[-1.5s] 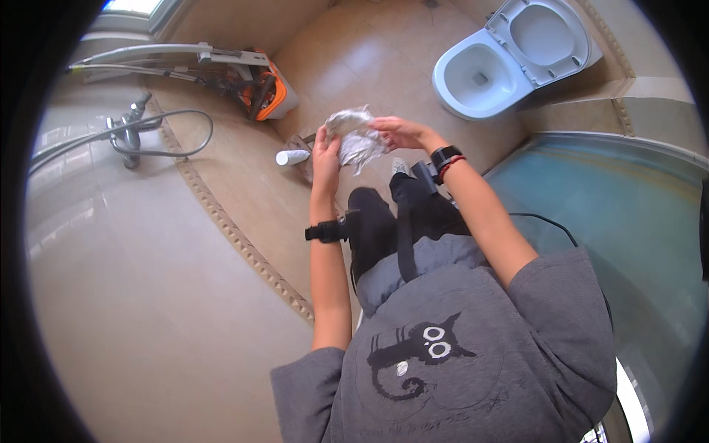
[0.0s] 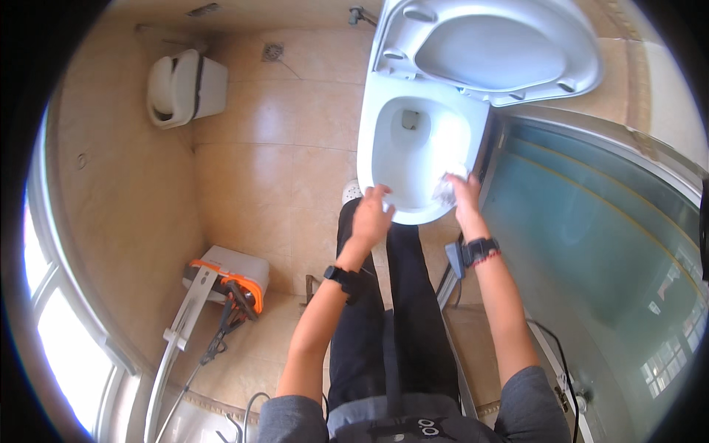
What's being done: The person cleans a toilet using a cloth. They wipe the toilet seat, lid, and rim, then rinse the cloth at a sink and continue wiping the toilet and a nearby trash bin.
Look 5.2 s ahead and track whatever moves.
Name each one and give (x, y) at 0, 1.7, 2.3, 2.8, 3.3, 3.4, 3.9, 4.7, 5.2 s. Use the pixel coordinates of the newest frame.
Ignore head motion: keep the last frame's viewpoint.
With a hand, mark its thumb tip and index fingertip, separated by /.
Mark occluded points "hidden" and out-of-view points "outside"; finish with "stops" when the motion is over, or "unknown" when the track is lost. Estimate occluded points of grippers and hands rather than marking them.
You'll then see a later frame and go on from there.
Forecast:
crumpled white cloth: (448, 188) (359, 157) (373, 118) (378, 83) (382, 50) (382, 66) (373, 167) (494, 146) (467, 140)
left hand: (390, 204)/(388, 191) (362, 178)/(356, 174) (350, 152)/(348, 140) (334, 129)/(336, 119) (355, 106)/(350, 92) (356, 111)/(352, 95) (358, 192)/(358, 171) (413, 229)/(413, 222) (413, 204)/(415, 202)
right hand: (451, 173)/(451, 167) (359, 151)/(349, 146) (365, 134)/(365, 131) (347, 126)/(342, 125) (374, 70)/(377, 66) (371, 87)/(375, 84) (360, 185)/(361, 174) (503, 155)/(500, 146) (473, 145)/(466, 138)

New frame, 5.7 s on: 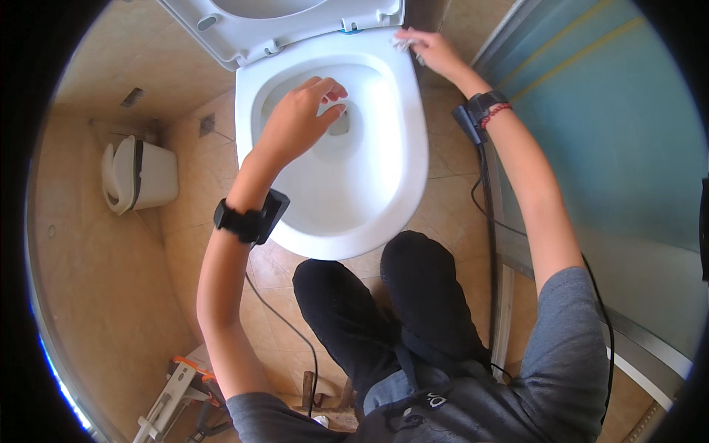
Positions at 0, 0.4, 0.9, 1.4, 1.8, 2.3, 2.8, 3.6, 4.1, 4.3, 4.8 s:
crumpled white cloth: (405, 45) (404, 147) (395, 219) (319, 260) (304, 242) (347, 269) (258, 208) (342, 226) (338, 244) (324, 223) (434, 236)
left hand: (338, 107)/(339, 98) (364, 147)/(372, 134) (355, 236)/(361, 219) (332, 270)/(309, 258) (298, 250)/(294, 245) (343, 277)/(342, 277) (261, 209)/(255, 207) (358, 246)/(352, 244) (366, 252)/(368, 248) (363, 254)/(367, 248) (395, 270)/(402, 246)
right hand: (414, 44)/(396, 36) (421, 156)/(397, 143) (402, 231)/(380, 222) (329, 248)/(301, 252) (322, 227)/(298, 238) (354, 268)/(341, 268) (260, 200)/(260, 202) (368, 252)/(352, 240) (363, 274)/(365, 268) (353, 251)/(350, 243) (442, 239)/(442, 231)

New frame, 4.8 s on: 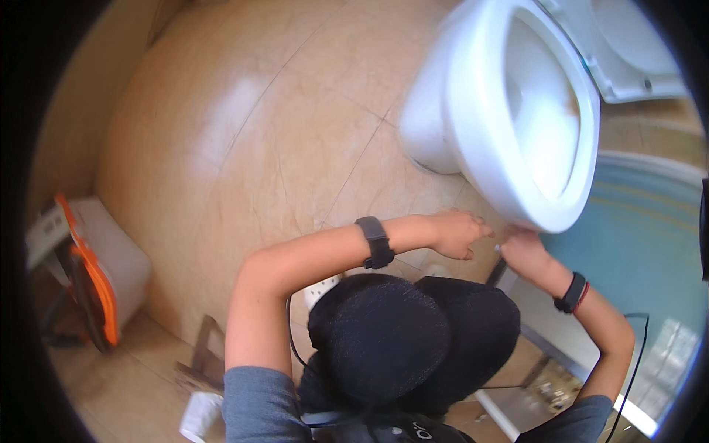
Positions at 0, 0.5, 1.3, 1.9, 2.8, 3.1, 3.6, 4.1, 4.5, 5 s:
crumpled white cloth: (501, 247) (524, 156) (572, 159) (578, 144) (566, 149) (556, 160) (537, 181) (515, 204) (546, 193) (542, 175)
left hand: (468, 255)/(488, 236) (438, 230)/(444, 219) (464, 207)/(464, 200) (514, 192)/(504, 174) (575, 158)/(579, 155) (575, 133)/(576, 132) (579, 152)/(578, 142) (520, 253)/(545, 228) (537, 237)/(559, 204) (556, 116)/(554, 129)
right hand: (511, 254)/(509, 247) (524, 162)/(522, 156) (550, 173)/(575, 165) (570, 159)/(573, 138) (562, 166)/(562, 140) (567, 146)/(562, 121) (569, 154)/(567, 130) (496, 237)/(517, 207) (538, 222)/(547, 191) (565, 128)/(553, 104)

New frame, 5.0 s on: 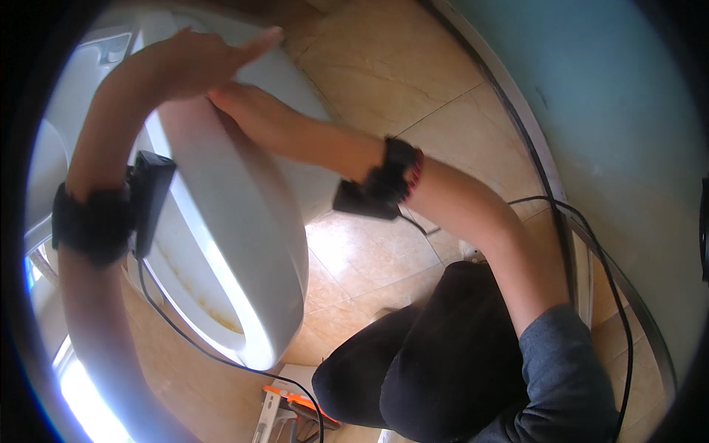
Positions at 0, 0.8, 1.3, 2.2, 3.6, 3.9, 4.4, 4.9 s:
crumpled white cloth: (283, 182) (279, 123) (297, 161) (331, 225) (381, 228) (293, 118) (324, 190) (326, 291)
left hand: (217, 73)/(262, 35) (289, 161)/(268, 134) (337, 176)/(311, 143) (372, 319)/(370, 279) (363, 226)/(376, 225) (358, 209)/(361, 198) (331, 210)/(349, 198) (332, 286)/(337, 276)
right hand: (207, 89)/(194, 100) (268, 177)/(247, 148) (285, 174)/(265, 144) (352, 239)/(331, 223) (390, 239)/(388, 224) (304, 110)/(294, 92) (329, 193)/(320, 182) (326, 280)/(322, 273)

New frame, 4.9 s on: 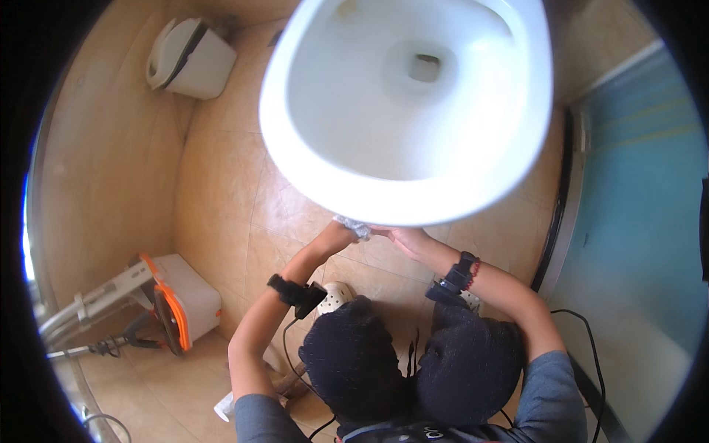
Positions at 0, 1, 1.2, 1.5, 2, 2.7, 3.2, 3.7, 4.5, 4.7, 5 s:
crumpled white cloth: (354, 227) (196, 319) (104, 300) (114, 121) (99, 96) (177, 7) (181, 21) (188, 23) (152, 64) (162, 47) (184, 21)
white trash bin swing lid: (162, 47) (162, 47) (162, 47) (162, 47) (162, 47) (162, 47) (162, 46) (168, 51) (178, 50) stops
left hand: (365, 229)/(372, 225) (194, 335)/(195, 322) (105, 322)/(107, 303) (110, 124)/(118, 116) (92, 100)/(101, 97) (147, 76)/(157, 79) (152, 79)/(167, 85) (156, 85)/(165, 83) (162, 84)/(164, 83) (162, 84)/(165, 83) (171, 86)/(173, 85)
right hand: (371, 219)/(368, 210) (438, 316)/(439, 306) (296, 320)/(309, 302) (123, 96)/(153, 91) (99, 86)/(107, 83) (175, 5)/(181, 3) (180, 21)/(183, 17) (186, 23)/(190, 20) (153, 61)/(153, 61) (160, 49)/(162, 47) (182, 23)/(186, 20)

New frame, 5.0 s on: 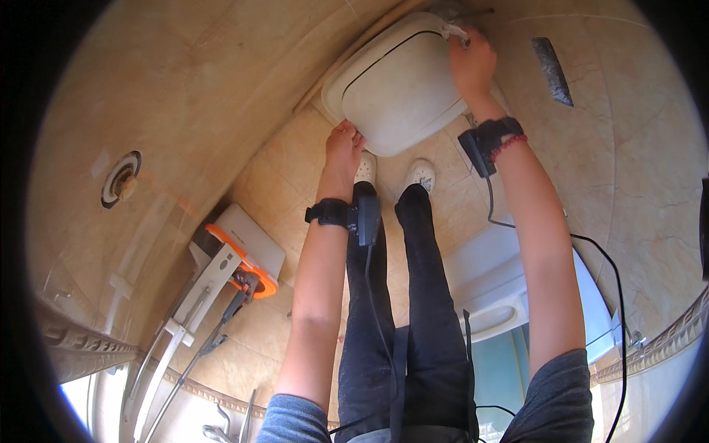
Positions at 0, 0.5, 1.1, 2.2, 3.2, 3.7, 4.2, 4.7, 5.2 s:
crumpled white cloth: (455, 34) (400, 48) (398, 81) (353, 88) (366, 81) (394, 139) (341, 77) (366, 127) (446, 102)
white trash bin swing lid: (403, 89) (400, 88) (402, 87) (397, 98) (383, 97) (394, 83) (380, 100) (385, 96) (389, 90)
left hand: (352, 123)/(353, 119) (354, 126)/(352, 119) (344, 123)/(354, 118) (329, 123)/(359, 115) (337, 99)/(348, 92) (338, 82)/(349, 75) (331, 79)/(347, 76) (336, 75)/(350, 76) (341, 75)/(356, 74)
right hand: (451, 39)/(457, 33) (404, 56)/(398, 44) (393, 93)/(388, 81) (363, 94)/(355, 83) (376, 84)/(363, 75) (406, 131)/(391, 131) (357, 79)/(348, 72) (382, 121)/(366, 126) (452, 105)/(433, 104)

